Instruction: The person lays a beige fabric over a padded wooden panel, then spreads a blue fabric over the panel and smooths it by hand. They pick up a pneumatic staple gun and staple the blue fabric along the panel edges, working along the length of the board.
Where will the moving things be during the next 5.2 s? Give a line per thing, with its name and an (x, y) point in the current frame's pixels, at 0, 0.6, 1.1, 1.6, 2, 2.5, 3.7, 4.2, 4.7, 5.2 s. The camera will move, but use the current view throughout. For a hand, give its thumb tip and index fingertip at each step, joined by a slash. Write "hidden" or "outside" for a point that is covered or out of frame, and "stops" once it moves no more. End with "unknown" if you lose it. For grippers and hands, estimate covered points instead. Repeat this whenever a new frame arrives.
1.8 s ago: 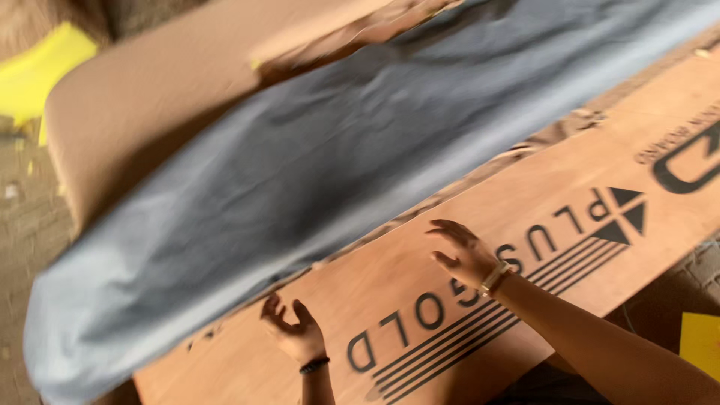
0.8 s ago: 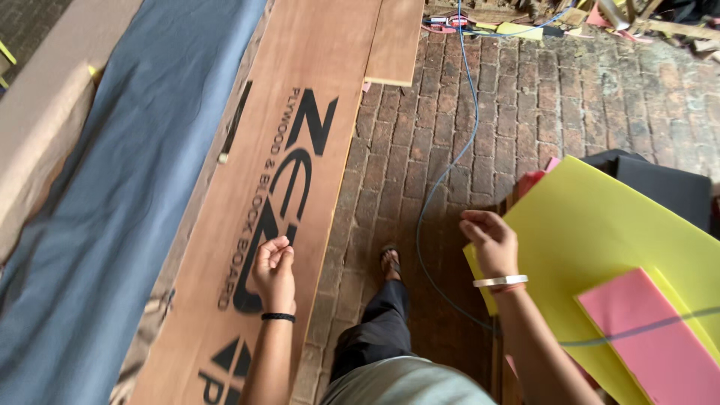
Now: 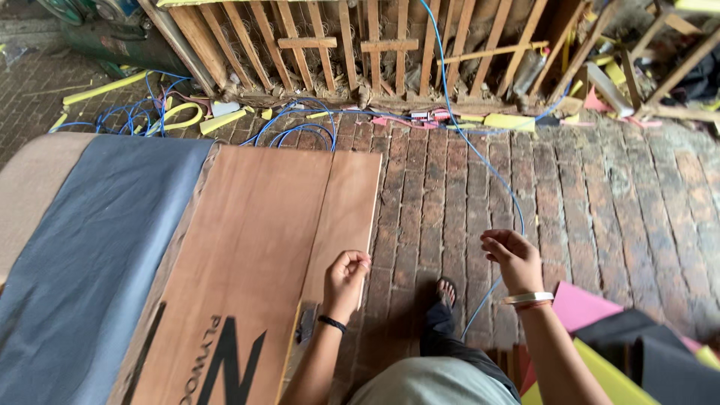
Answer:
blue pneumatic staple gun: hidden outside outside outside outside (313, 57) (237, 358) outside outside outside
left hand: (366, 261)/(366, 259) (380, 120)/(380, 119) (353, 40)/(352, 39) (321, 16)/(320, 14) (320, 43)/(317, 43) (367, 128)/(361, 129) outside outside outside outside
right hand: (488, 240)/(485, 235) (471, 94)/(466, 92) (399, 25)/(395, 24) (359, 6)/outside (356, 12)/outside (332, 72)/(314, 71) (267, 341)/(230, 358) outside outside outside

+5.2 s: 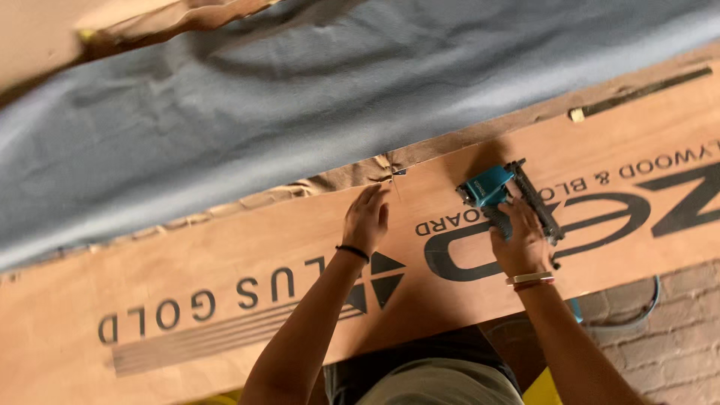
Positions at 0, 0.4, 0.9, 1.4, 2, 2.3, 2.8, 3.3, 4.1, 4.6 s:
blue pneumatic staple gun: (506, 202) (516, 223) (516, 223) (516, 223) (482, 206) (408, 164) (399, 160) (372, 167) (320, 187) (170, 302)
blue fabric: (326, 101) (326, 101) (268, 119) (273, 118) (280, 117) (242, 118) stops
left hand: (384, 204)/(388, 189) (386, 183)/(392, 149) (384, 154)/(390, 118) (385, 152)/(389, 118) (385, 158)/(392, 114) (386, 157)/(393, 113) (365, 161)/(370, 123) (330, 169)/(325, 131) (229, 325)/(212, 313) outside
right hand: (492, 227)/(500, 205) (401, 233)/(407, 214) (400, 179)/(408, 156) (389, 180)/(396, 149) (470, 234)/(502, 209) (406, 181)/(415, 190) (397, 172)/(401, 178) (372, 179)/(376, 186) (321, 189)/(329, 192) (192, 287)/(198, 283)

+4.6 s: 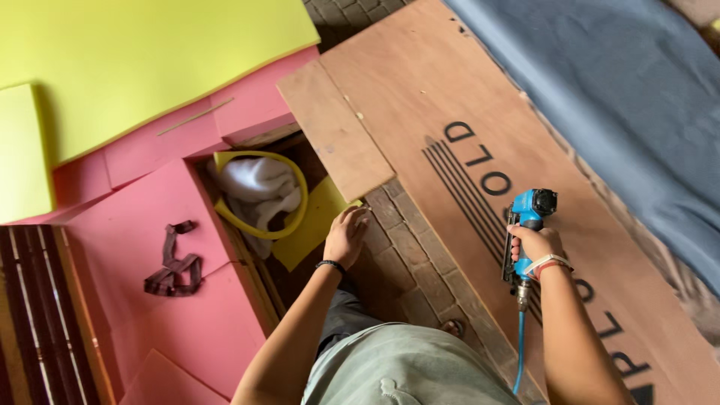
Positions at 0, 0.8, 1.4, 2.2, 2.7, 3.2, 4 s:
blue pneumatic staple gun: (525, 228) (461, 164) (431, 166) (403, 144) (368, 145) stops
blue fabric: (619, 101) (619, 101) (619, 101) (619, 101) (562, 116) (578, 122) (504, 64)
left hand: (365, 222)/(365, 210) (346, 130)/(352, 129) (384, 109)/(392, 112) (385, 67)/(389, 70) outside outside outside
right hand: (512, 226)/(515, 230) (448, 168)/(448, 176) (413, 171)/(431, 182) (384, 138)/(409, 149) (405, 54)/(401, 74) (418, 49)/(411, 51) (411, 39)/(404, 46)

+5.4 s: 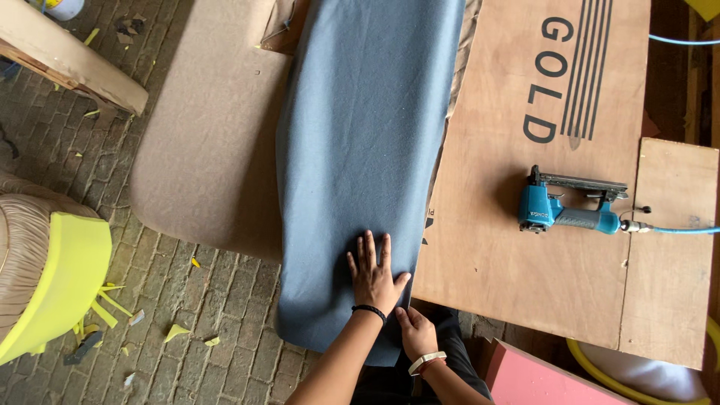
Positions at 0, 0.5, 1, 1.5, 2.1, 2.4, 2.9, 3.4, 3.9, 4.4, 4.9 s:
blue pneumatic staple gun: (566, 204) (566, 204) (569, 207) (502, 233) (433, 261) (428, 280) (536, 182) (529, 72) (507, 69) stops
blue fabric: (360, 158) (360, 177) (356, 207) (356, 207) (356, 207) (356, 207) (356, 207) (356, 207) (379, 108) (374, 118) (369, 109)
left hand: (406, 275)/(384, 233) (406, 272)/(387, 235) (404, 279)/(390, 242) (402, 285)/(408, 273) (402, 290)/(404, 284) (397, 300)/(399, 297) (437, 252)/(437, 226) (421, 95)/(403, 76) (316, 62)/(299, 69) (310, 61)/(298, 65) (448, 123)/(444, 91)
right hand: (398, 309)/(397, 313) (400, 303)/(403, 313) (575, 233)/(575, 212) (509, 261)/(516, 222) (439, 280)/(447, 272) (437, 302)/(445, 294) (523, 200)/(537, 186) (521, 91)/(533, 84) (507, 87)/(516, 87) stops

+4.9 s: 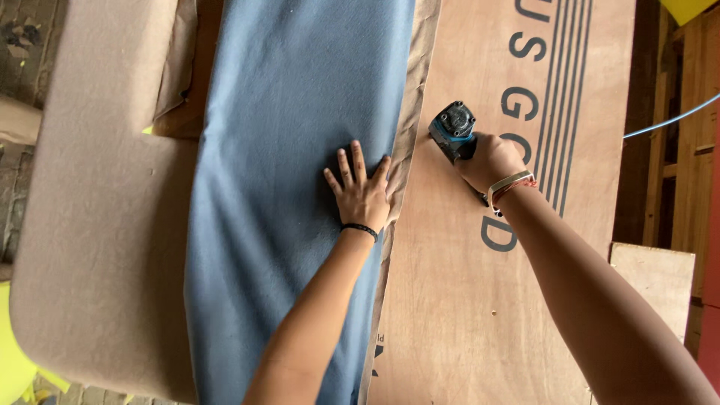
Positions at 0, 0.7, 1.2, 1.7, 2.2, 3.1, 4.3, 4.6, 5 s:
blue pneumatic staple gun: (458, 137) (411, 153) (402, 224) (383, 318) (478, 209) outside (426, 132) (457, 195) (476, 257)
left hand: (395, 200)/(389, 160) (382, 213)/(372, 175) (369, 278)/(354, 249) (360, 335)/(339, 303) (373, 254)/(357, 221) (413, 21)/(413, 6) (380, 191)/(365, 152) (366, 253)/(352, 219) (350, 316)/(335, 286)
right hand: (463, 161)/(473, 155) (415, 176)/(428, 171) (411, 247)/(416, 236) (398, 330)/(403, 322) (469, 228)/(485, 215) outside (426, 151)/(438, 158) (459, 214)/(468, 206) (472, 276)/(480, 266)

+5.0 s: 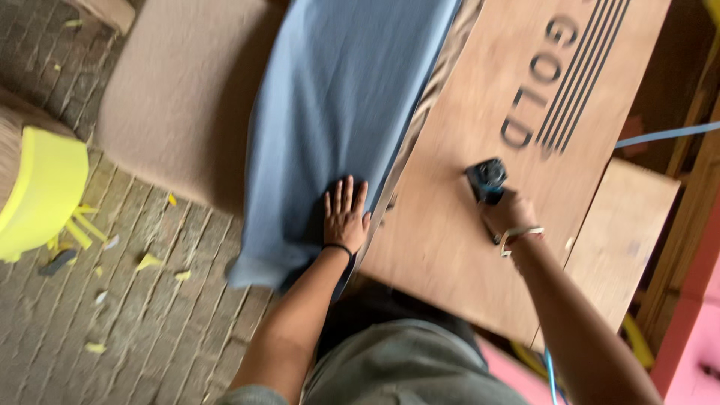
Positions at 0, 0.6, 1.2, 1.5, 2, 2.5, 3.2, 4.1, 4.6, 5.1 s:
blue pneumatic staple gun: (489, 188) (493, 278) outside outside outside outside outside outside outside outside
blue fabric: (332, 124) (332, 124) (332, 124) (332, 124) (332, 124) (332, 124) (332, 124) (332, 124) outside outside
left hand: (368, 213)/(362, 181) (347, 258)/(337, 223) (480, 272)/(484, 247) (549, 264)/(529, 223) (549, 262)/(511, 222) (558, 246)/(516, 236) (617, 73)/(587, 69) outside outside outside
right hand: (482, 202)/(491, 198) (484, 290)/(499, 280) outside outside outside outside outside outside outside outside

